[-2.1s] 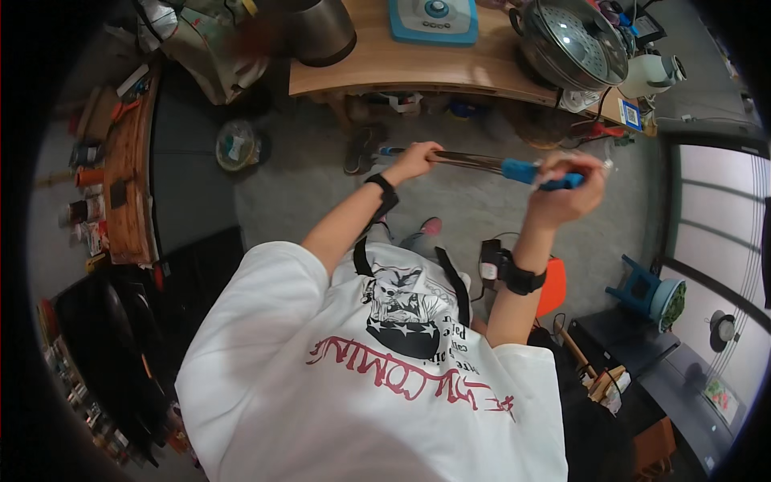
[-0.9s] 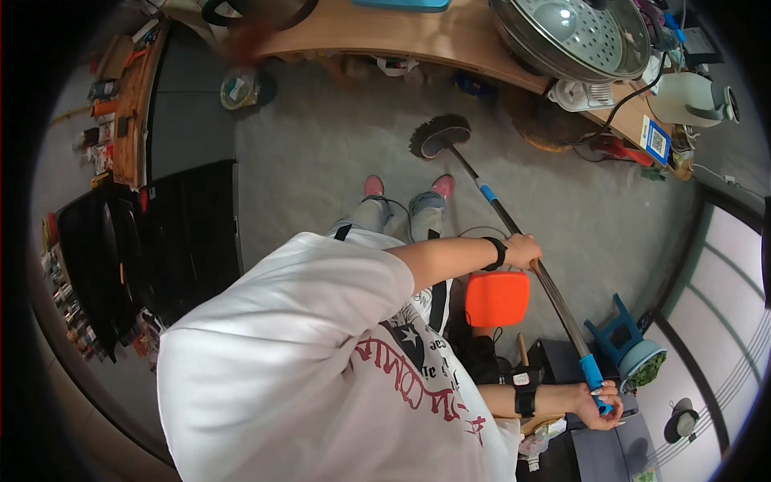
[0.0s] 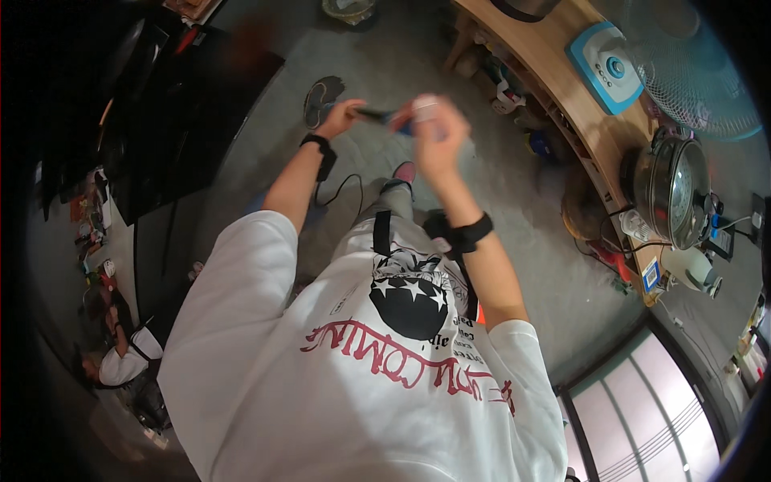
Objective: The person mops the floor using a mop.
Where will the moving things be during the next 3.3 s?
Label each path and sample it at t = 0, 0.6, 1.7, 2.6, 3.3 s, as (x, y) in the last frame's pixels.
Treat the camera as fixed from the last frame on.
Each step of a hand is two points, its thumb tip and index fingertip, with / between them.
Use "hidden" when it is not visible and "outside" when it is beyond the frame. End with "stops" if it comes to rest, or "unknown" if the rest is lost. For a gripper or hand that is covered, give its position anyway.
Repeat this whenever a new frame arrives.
mop with blue grip and gray head: (361, 113) (448, 165) (449, 177) (258, 121) (333, 61)
left hand: (364, 112)/(370, 102) (435, 154)/(435, 147) (481, 186)/(475, 176) (281, 121)/(278, 116) (393, 73)/(385, 73)
right hand: (427, 112)/(418, 118) (556, 228)/(532, 232) (624, 260)/(608, 246) (252, 134)/(256, 132) outside

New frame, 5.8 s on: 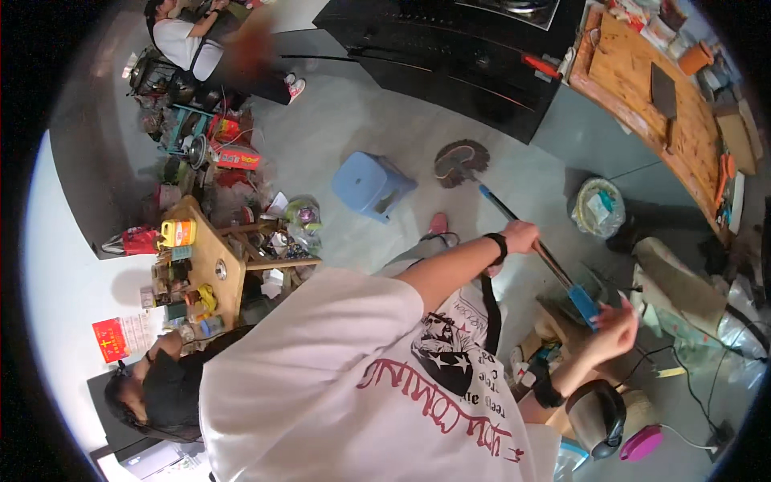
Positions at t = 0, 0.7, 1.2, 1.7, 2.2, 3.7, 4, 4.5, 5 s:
mop with blue grip and gray head: (512, 218) (372, 137) (395, 169) (451, 288) (455, 355) (411, 275) (411, 269) (444, 288) (383, 244)
left hand: (531, 246)/(532, 242) (400, 147)/(403, 139) (420, 178)/(426, 176) (467, 315)/(470, 302) (461, 397)/(466, 388) (467, 292)/(466, 285) (469, 270)/(469, 262) (494, 326)/(488, 313) (434, 257)/(432, 254)
right hand: (633, 309)/(620, 295) (365, 159)/(368, 166) (433, 208)/(416, 207) (499, 419)/(501, 399) outside (474, 394)/(464, 376) (472, 353)/(461, 335) (538, 437)/(529, 413) (514, 286)/(495, 271)

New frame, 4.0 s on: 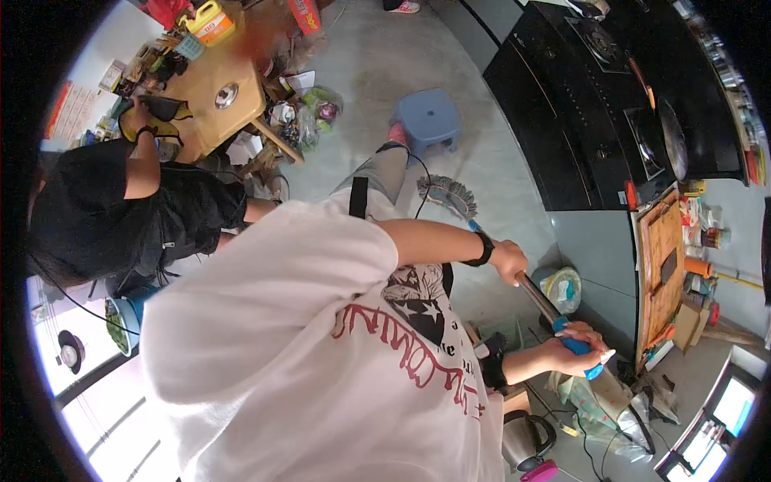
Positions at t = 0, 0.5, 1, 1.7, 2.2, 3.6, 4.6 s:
mop with blue grip and gray head: (500, 255) (485, 282) (452, 207) (375, 161) (435, 366) (358, 322) (339, 417)
left hand: (514, 281)/(512, 275) (488, 333)/(484, 319) (480, 249)/(477, 245) (378, 172)/(382, 168) (417, 391)/(419, 381) (360, 303)/(373, 302) (325, 434)/(329, 432)
right hand: (603, 351)/(589, 337) (555, 430)/(550, 411) (584, 319)/(574, 302) (376, 202)/(379, 202) outside (359, 413)/(356, 408) outside

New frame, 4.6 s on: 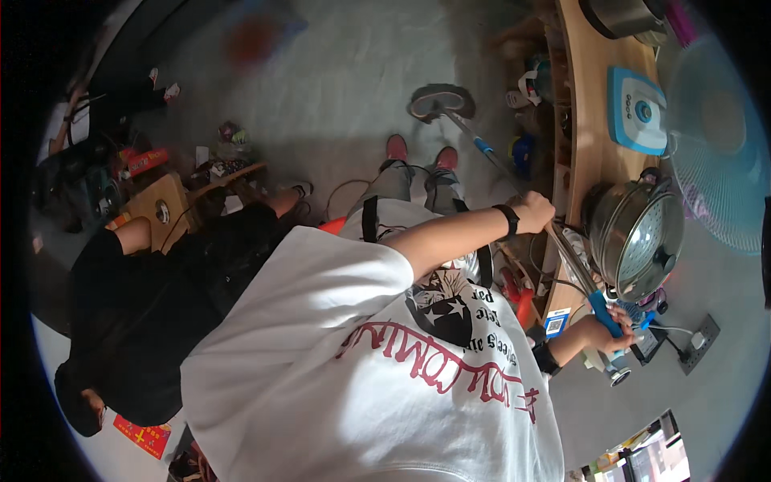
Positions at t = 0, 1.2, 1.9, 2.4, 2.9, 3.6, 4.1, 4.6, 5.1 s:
mop with blue grip and gray head: (516, 183) (515, 252) (472, 241) (426, 263) (517, 311) (507, 334) (443, 349) (479, 358) (481, 349)
left hand: (538, 222)/(538, 216) (513, 263)/(518, 254) (500, 245)/(504, 238) (425, 226)/(428, 217) (513, 299)/(517, 292) (508, 305)/(513, 298) (445, 301)/(443, 296) (478, 345)/(480, 342) (476, 346)/(480, 345)
right hand: (633, 338)/(623, 323) (577, 370)/(571, 357) (594, 333)/(588, 319) (490, 346)/(488, 341) (558, 390)/(550, 384) (536, 406)/(533, 397) (403, 422)/(411, 416) (478, 404)/(484, 400) (479, 390)/(478, 387)

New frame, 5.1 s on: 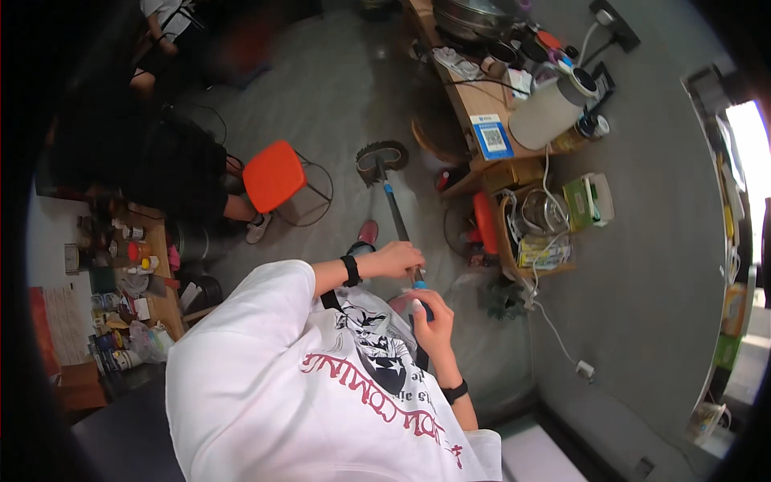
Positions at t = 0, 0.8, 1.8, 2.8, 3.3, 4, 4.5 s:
mop with blue grip and gray head: (398, 219) (384, 124) (395, 150) (396, 158) (384, 160) (361, 95) (417, 182)
left hand: (411, 270)/(416, 265) (401, 170)/(405, 165) (417, 195)/(420, 185) (414, 209)/(414, 205) (407, 215)/(424, 194) (155, 60)/outside (203, 345)/(564, 296)
right hand: (414, 299)/(412, 294) (408, 161)/(400, 175) (413, 202)/(407, 210) (419, 224)/(419, 207) (411, 236)/(409, 244) (381, 129)/(387, 116) (472, 269)/(473, 255)

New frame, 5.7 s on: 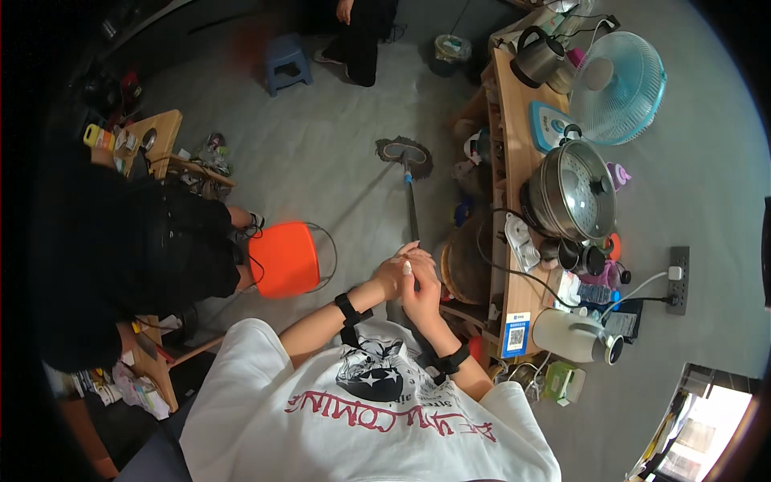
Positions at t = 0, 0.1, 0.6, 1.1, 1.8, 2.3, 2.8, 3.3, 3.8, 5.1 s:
mop with blue grip and gray head: (411, 202) (419, 182) (464, 96) (459, 49) (472, 37) (476, 63) (482, 101) (472, 116) (463, 73) (471, 72)
left hand: (423, 282)/(431, 270) (431, 260)/(437, 248) (466, 142)/(467, 131) (470, 91)/(473, 86) (484, 83)/(488, 76) (487, 112)/(491, 105) (503, 168)/(501, 161) (488, 182)/(491, 175) (479, 131)/(484, 122) unknown
right hand: (410, 264)/(406, 258) (418, 239)/(414, 236) (474, 109)/(467, 110) (470, 60)/(467, 66) (515, 45)/(498, 45) (529, 92)/(506, 91) (547, 148)/(527, 145) (527, 167)/(507, 165) (508, 105)/(490, 109) (507, 120)/(501, 123)

